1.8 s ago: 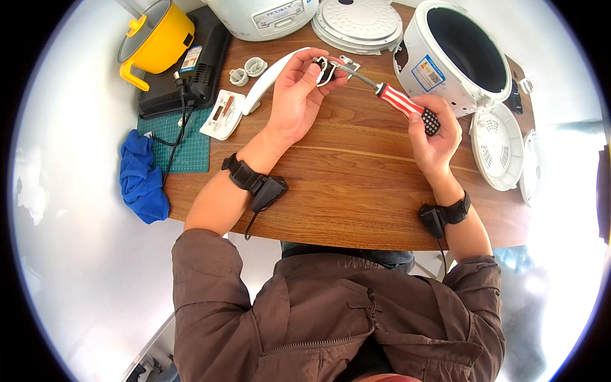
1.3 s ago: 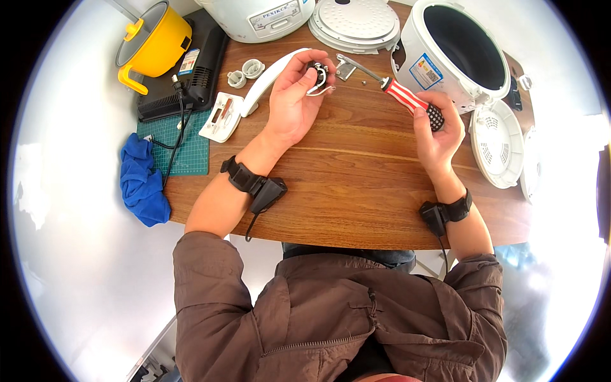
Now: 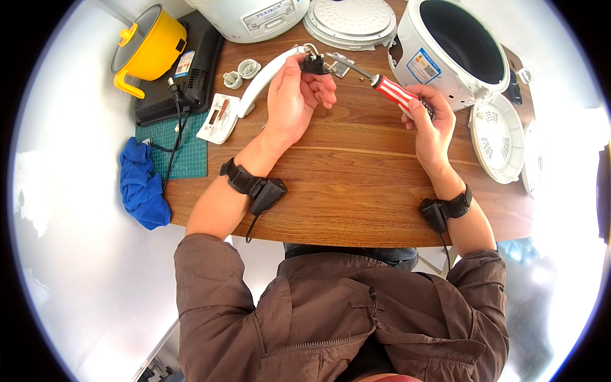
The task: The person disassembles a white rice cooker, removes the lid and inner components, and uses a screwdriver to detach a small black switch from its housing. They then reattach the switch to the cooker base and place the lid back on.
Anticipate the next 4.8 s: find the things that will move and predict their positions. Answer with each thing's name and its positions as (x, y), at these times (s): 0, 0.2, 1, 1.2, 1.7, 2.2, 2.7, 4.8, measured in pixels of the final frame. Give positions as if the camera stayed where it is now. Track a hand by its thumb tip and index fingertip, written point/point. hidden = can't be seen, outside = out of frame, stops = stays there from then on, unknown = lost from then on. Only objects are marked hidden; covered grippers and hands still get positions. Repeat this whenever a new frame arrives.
screwdriver with stars-and-stripes handle: (387, 87) (381, 90) (375, 88) (371, 93) stops
small black switch with white wires: (314, 65) (316, 67) (308, 64) (306, 67) (307, 68) (305, 64) stops
left hand: (287, 59)/(317, 58) (290, 58)/(319, 59) (306, 65)/(318, 53) (305, 66)/(320, 58) (304, 62)/(321, 62) (306, 61)/(318, 57) (301, 66)/(311, 58) (305, 68)/(312, 58)
right hand: (411, 99)/(406, 90) (407, 100)/(402, 93) (409, 96)/(397, 85) (409, 92)/(382, 95) (396, 102)/(393, 93) (422, 85)/(393, 83) (399, 97)/(386, 88) (410, 94)/(392, 84)

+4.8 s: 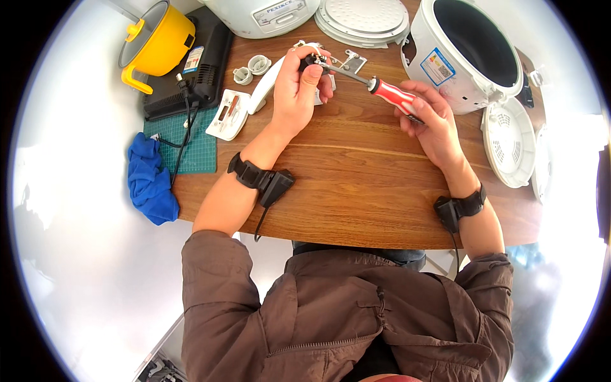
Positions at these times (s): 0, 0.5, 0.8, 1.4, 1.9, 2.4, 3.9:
right hand: (422, 94)/(404, 83) (427, 89)/(406, 83) (422, 93)/(399, 96) (413, 97)/(408, 79) (413, 102)/(411, 81) (405, 107)/(410, 86) (403, 108)/(398, 100)

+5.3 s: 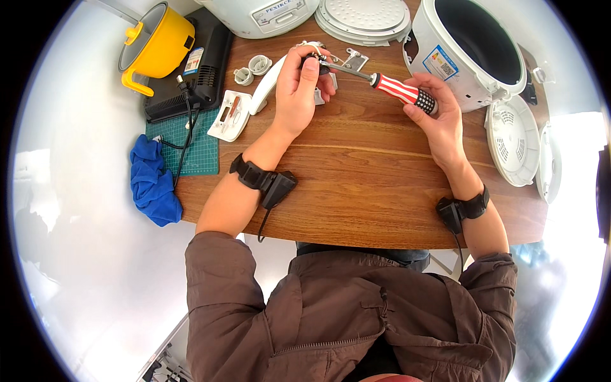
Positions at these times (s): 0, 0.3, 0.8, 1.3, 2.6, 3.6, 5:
screwdriver with stars-and-stripes handle: (384, 84) (384, 83) (428, 94) (421, 95) (405, 91) (380, 94) (375, 80)
small black switch with white wires: (316, 64) (315, 63) (338, 69) (366, 96) (357, 89) (317, 68) (310, 65)
left hand: (312, 59)/(326, 56) (311, 58)/(324, 55) (346, 71)/(350, 58) (371, 106)/(373, 83) (365, 89)/(371, 81) (315, 60)/(327, 55) (300, 58)/(317, 54)
right hand: (405, 105)/(413, 75) (406, 105)/(414, 76) (419, 106)/(399, 96) (390, 102)/(384, 102) (388, 101)/(391, 98) (395, 105)/(392, 87) (407, 99)/(405, 77)

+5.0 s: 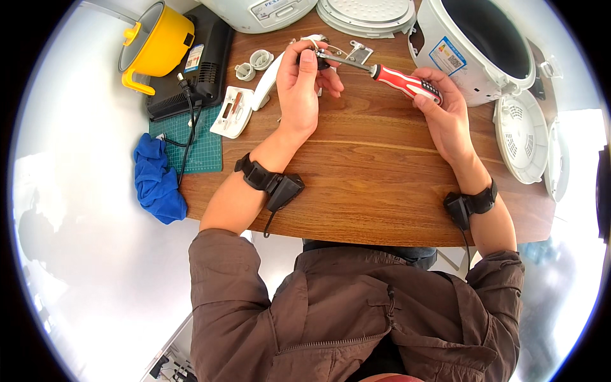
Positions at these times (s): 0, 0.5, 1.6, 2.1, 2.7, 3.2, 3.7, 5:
screwdriver with stars-and-stripes handle: (385, 74) (377, 81) (396, 90) (412, 92) (421, 88) (418, 78) (408, 84) (387, 76)
small black switch with white wires: (316, 59) (313, 59) (308, 58) (317, 59) (349, 73) (335, 61) (337, 62) (318, 59)
left hand: (306, 53)/(323, 47) (303, 52)/(319, 46) (297, 50)/(314, 45) (312, 51)/(326, 47) (357, 71)/(358, 69) (318, 52)/(342, 47) (320, 54)/(344, 48) (305, 51)/(326, 49)
right hand: (418, 94)/(415, 70) (406, 98)/(398, 79) (417, 107)/(413, 87) (435, 107)/(432, 91) (444, 103)/(442, 87) (444, 100)/(439, 78) (435, 102)/(429, 82) (446, 76)/(410, 78)

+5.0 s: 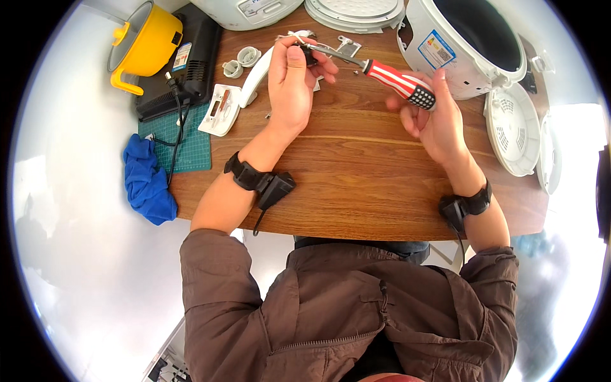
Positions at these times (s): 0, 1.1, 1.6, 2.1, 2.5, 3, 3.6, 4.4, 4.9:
right hand: (436, 70)/(400, 72) (419, 80)/(403, 63) (414, 83)/(394, 73) (426, 72)/(395, 70) (420, 77)/(400, 67) (424, 72)/(392, 76) (413, 80)/(399, 67) (421, 69)/(396, 69) (418, 75)/(406, 65)

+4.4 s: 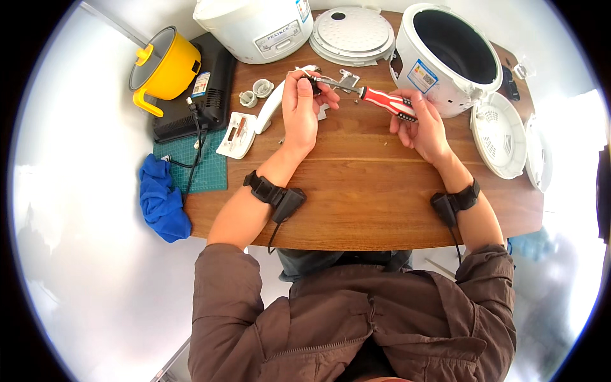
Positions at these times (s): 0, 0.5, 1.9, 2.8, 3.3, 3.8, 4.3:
screwdriver with stars-and-stripes handle: (370, 95) (375, 97) (379, 101) (400, 90) (385, 73) (383, 83) (379, 82)
small black switch with white wires: (311, 86) (315, 88) (314, 89) (317, 90) (339, 97) stops
left hand: (303, 79)/(317, 77) (306, 82)/(321, 79) (308, 84)/(323, 81) (311, 85)/(326, 81) (341, 94)/(346, 90) (348, 96)/(348, 90) (344, 94)/(346, 89)
right hand: (411, 94)/(390, 96) (409, 100)/(398, 92) (399, 117)/(401, 100) (414, 109)/(404, 101) (361, 90)/(360, 96) (355, 97)/(355, 98) (353, 95)/(353, 98)

